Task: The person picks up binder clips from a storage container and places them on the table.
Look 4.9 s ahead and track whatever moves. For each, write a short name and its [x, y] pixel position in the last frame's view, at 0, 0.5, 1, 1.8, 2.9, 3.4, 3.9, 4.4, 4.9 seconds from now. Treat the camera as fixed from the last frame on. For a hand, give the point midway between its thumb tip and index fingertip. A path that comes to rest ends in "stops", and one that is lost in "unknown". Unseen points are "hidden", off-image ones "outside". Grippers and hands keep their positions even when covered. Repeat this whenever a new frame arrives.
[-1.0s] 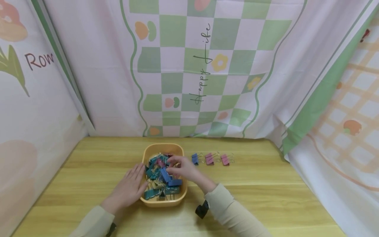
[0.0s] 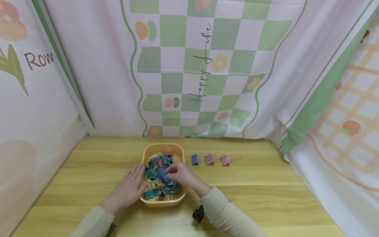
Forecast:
blue binder clip: [163, 174] [164, 174] [168, 168] [185, 155] [223, 143] [235, 147] [239, 153] [238, 159] [238, 160]
right hand: [173, 175] [175, 170] [180, 163] [199, 147] [238, 136] [251, 140] [255, 148] [254, 154] [254, 156]

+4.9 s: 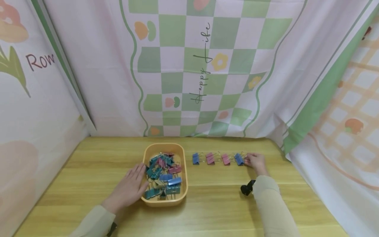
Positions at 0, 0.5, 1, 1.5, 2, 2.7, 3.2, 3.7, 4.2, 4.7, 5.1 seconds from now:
right hand: [255, 155] [257, 156] [259, 154] [260, 139] [241, 126] [208, 131] [190, 147] [181, 164] [179, 170] [179, 173] [180, 173]

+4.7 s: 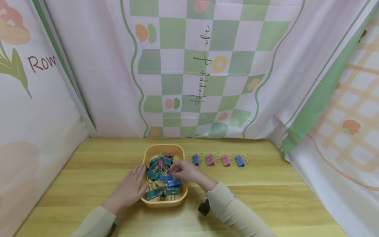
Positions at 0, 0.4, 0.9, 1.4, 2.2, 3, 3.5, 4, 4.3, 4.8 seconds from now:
blue binder clip: [174, 182] [172, 180] [174, 173] [177, 170] [193, 152] [222, 142] [241, 144] [253, 150] [254, 155] [253, 161]
right hand: [179, 174] [180, 174] [182, 168] [185, 161] [207, 144] [237, 135] [257, 138] [269, 146] [271, 152] [270, 160]

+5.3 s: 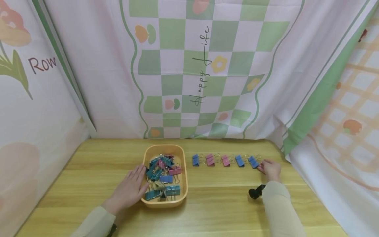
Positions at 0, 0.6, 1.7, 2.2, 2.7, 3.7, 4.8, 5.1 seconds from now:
right hand: [272, 162] [275, 156] [233, 126] [205, 133] [186, 147] [172, 167] [174, 175] [176, 172]

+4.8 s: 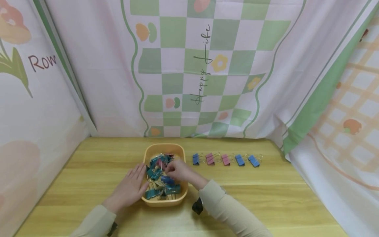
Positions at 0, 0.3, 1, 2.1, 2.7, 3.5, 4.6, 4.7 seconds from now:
blue binder clip: [168, 180] [168, 180] [170, 171] [195, 165] [197, 171] stops
right hand: [175, 174] [177, 171] [183, 161] [209, 156] [211, 163] [212, 160] [191, 155] [188, 158]

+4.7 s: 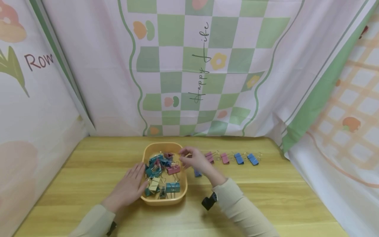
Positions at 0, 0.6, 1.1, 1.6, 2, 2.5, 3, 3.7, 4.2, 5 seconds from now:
yellow binder clip: [154, 184] [154, 184] [154, 184] [156, 184] [157, 180] [165, 169] [181, 159] [203, 161] [208, 166] [211, 169]
right hand: [187, 157] [173, 176] [168, 182] [170, 183] [172, 179] [180, 169] [196, 158] [217, 157] [222, 159] [225, 161]

